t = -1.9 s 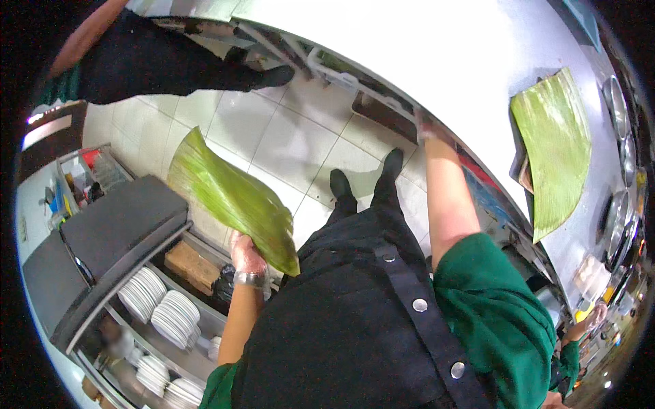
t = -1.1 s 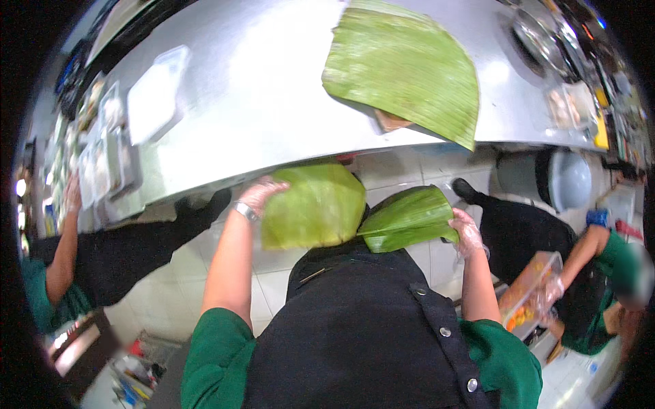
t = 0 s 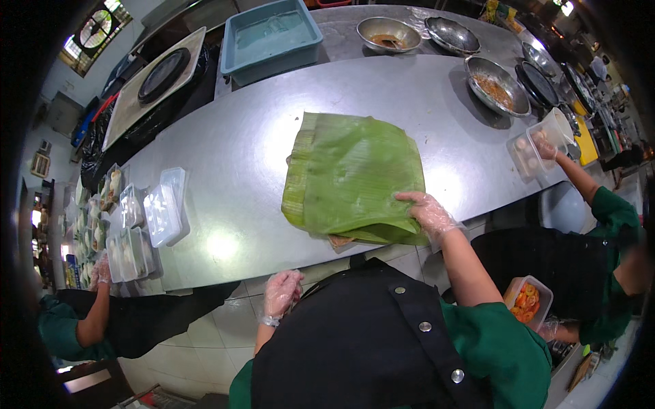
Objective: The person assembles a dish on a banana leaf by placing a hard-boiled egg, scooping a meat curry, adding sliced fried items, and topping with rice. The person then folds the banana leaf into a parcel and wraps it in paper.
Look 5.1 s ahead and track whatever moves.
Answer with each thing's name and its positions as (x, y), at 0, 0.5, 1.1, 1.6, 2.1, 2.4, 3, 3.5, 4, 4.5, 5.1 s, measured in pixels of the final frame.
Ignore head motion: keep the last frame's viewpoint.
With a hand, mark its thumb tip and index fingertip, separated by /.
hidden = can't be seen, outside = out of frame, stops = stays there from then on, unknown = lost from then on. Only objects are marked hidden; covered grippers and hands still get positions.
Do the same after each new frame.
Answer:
dark green banana leaf: (360, 176) (355, 178) (344, 183) (347, 177) stops
left hand: (294, 272)/(297, 275) (290, 204)/(286, 198) (288, 198)/(288, 200) (292, 198)/(287, 203) (319, 231)/(323, 213) (323, 236)/(328, 217) (315, 241)/(322, 224) (320, 222)/(329, 215) (427, 219)/(433, 214) (438, 205)/(441, 200) (443, 321)/(440, 321)
right hand: (413, 214)/(398, 198) (415, 204)/(400, 186) (420, 174)/(423, 162) (383, 222)/(383, 204) (340, 230)/(345, 207) (408, 190)/(428, 172) (421, 211)/(442, 195) (480, 209)/(491, 198) (516, 163)/(517, 154) (470, 116)/(465, 111) (391, 42)/(390, 43)

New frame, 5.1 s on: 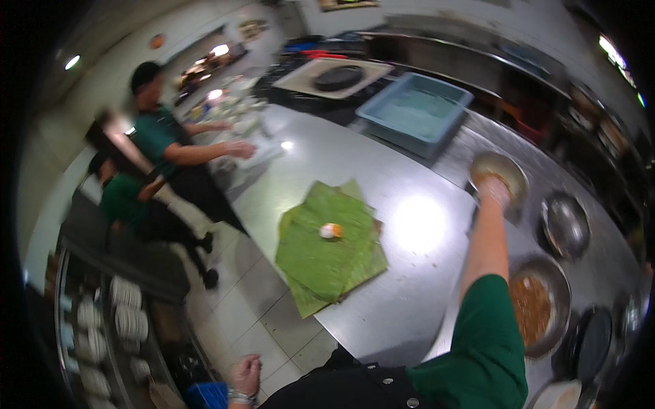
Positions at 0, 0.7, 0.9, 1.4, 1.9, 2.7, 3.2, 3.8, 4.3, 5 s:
large steel bowl of meat curry: (534, 306) (534, 306) (534, 306) (530, 305) (504, 315) (410, 315) (411, 315) stops
metal serving spoon: (496, 183) (496, 177) (517, 196) (564, 274) (534, 313) (433, 295) (445, 321) (431, 343) (399, 351) (393, 354)
left hand: (257, 362)/(257, 359) (317, 351)/(318, 348) (376, 327)/(380, 324) (500, 275)/(500, 273) (467, 302)/(474, 284) (360, 297)/(370, 282) (362, 297)/(374, 282) (362, 297)/(374, 283) (361, 301)/(373, 286) (357, 306)/(369, 290)
right hand: (487, 183)/(489, 185) (502, 193)/(503, 195) (514, 209)/(512, 212) (567, 318)/(563, 319) (532, 342)/(532, 341) (450, 323)/(454, 317) (446, 353)/(449, 347) (440, 374)/(443, 368) (409, 379)/(412, 372) (394, 387)/(399, 377)

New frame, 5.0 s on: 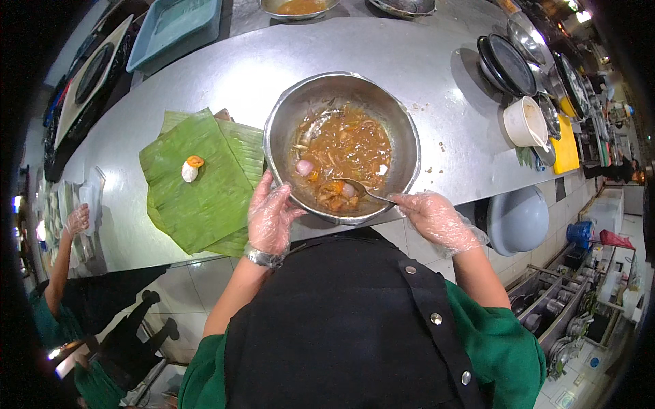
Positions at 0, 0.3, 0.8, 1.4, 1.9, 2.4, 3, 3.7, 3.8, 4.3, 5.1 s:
metal serving spoon: (362, 191) (365, 189) (388, 145) (369, 143) (365, 162) (355, 180) (366, 179) (366, 193) (363, 193) (352, 192) (306, 144)
left hand: (286, 189)/(277, 167) (289, 187)/(281, 164) (287, 186)/(277, 164) (286, 188)/(277, 166) (287, 187)/(279, 165) (287, 186)/(277, 165) (290, 190)/(279, 166) (289, 187)/(281, 164) (290, 187)/(281, 164) (293, 192)/(283, 165) (294, 197)/(295, 180)
right hand: (402, 211)/(394, 200) (413, 207)/(401, 197) (434, 176)/(425, 164) (413, 170)/(404, 159) (415, 176)/(407, 172) (408, 179)/(394, 173) (406, 191)/(402, 187) (415, 214)/(403, 202) (409, 214)/(399, 203) (394, 213)/(386, 205) (355, 168)/(347, 161)

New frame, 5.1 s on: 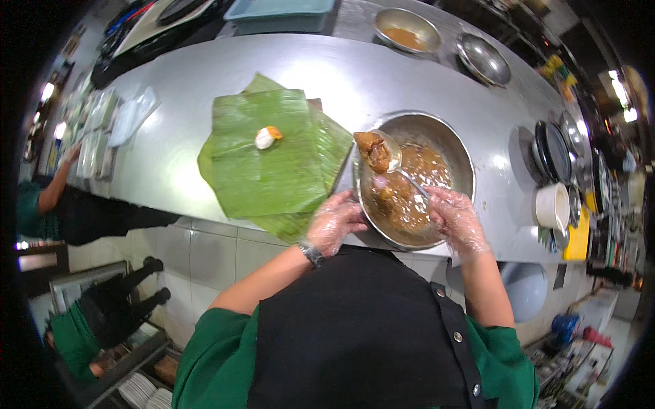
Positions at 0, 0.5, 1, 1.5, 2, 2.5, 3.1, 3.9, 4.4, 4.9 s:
metal serving spoon: (390, 164) (290, 164) (369, 139) (424, 203) (421, 188) (406, 209) (411, 181) (285, 158) (455, 163) (448, 173)
left hand: (356, 206)/(357, 192) (347, 213)/(352, 207) (361, 213)/(360, 202) (361, 197)/(358, 192) (364, 195)/(360, 189) (374, 201)/(367, 192) (363, 205)/(358, 198) (362, 212)/(364, 213) (371, 214)/(371, 211) (358, 201)/(355, 199)
right hand: (426, 200)/(417, 192) (331, 182)/(329, 174) (411, 174)/(404, 164) (455, 230)/(448, 222) (450, 222)/(444, 211) (439, 237)/(430, 231) (448, 219)/(438, 212) (341, 193)/(325, 171) (472, 194)/(470, 187) (470, 203)/(466, 194)

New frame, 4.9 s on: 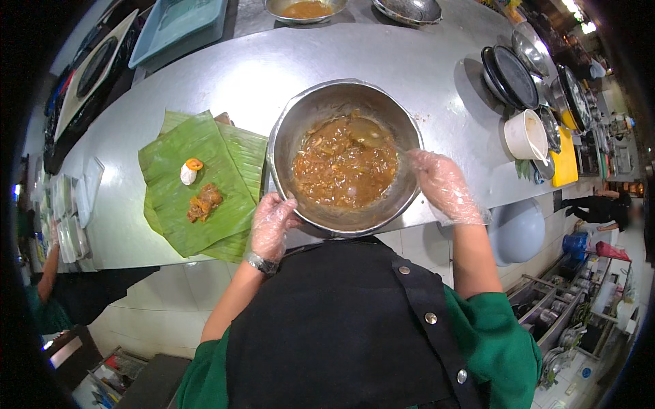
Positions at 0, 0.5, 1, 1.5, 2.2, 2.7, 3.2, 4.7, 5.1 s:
metal serving spoon: (381, 140) (365, 161) (366, 185) (377, 171) (350, 206) (350, 205) (345, 197) (224, 178) (240, 159)
left hand: (291, 202)/(288, 201) (289, 202)/(284, 200) (293, 202)/(287, 198) (293, 203)/(290, 199) (293, 203)/(290, 198) (293, 204)/(290, 199) (300, 207)/(295, 204) (254, 254)/(258, 241) (253, 257)/(256, 245)
right hand: (415, 166)/(409, 157) (414, 185)/(405, 176) (413, 203)/(406, 198) (417, 196)/(410, 188) (403, 229)/(391, 217) (394, 225)/(385, 216) (390, 221)/(379, 216) (261, 184)/(261, 178) (297, 180)/(291, 175)

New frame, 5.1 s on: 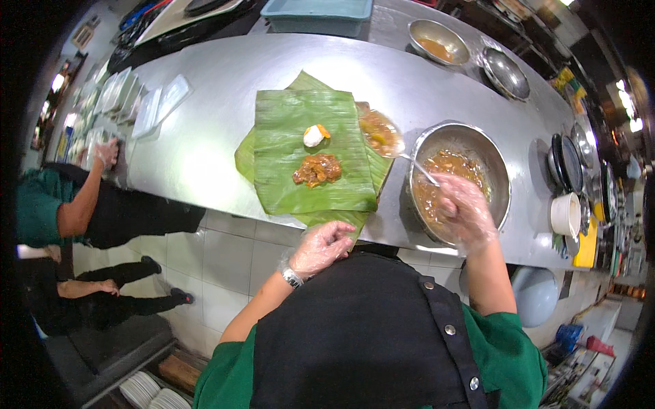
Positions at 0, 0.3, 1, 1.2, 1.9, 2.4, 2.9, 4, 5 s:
metal serving spoon: (393, 146) (463, 195) (464, 220) (467, 223) hidden hidden hidden hidden hidden
left hand: (350, 241)/(353, 231) (354, 242)/(358, 237) (406, 244)/(402, 211) (416, 239)/(407, 208) (479, 281)/(477, 271) (536, 313)/(540, 313) (551, 329)/(553, 328) (559, 308)/(556, 302) (573, 276)/(570, 273)
right hand: (442, 184)/(431, 179) (482, 237)/(484, 225) (469, 250)/(469, 239) (468, 254)/(472, 240) (495, 344)/(496, 333) (506, 356)/(498, 359) (536, 382)/(543, 370) (517, 369)/(514, 372) (577, 314)/(576, 312)

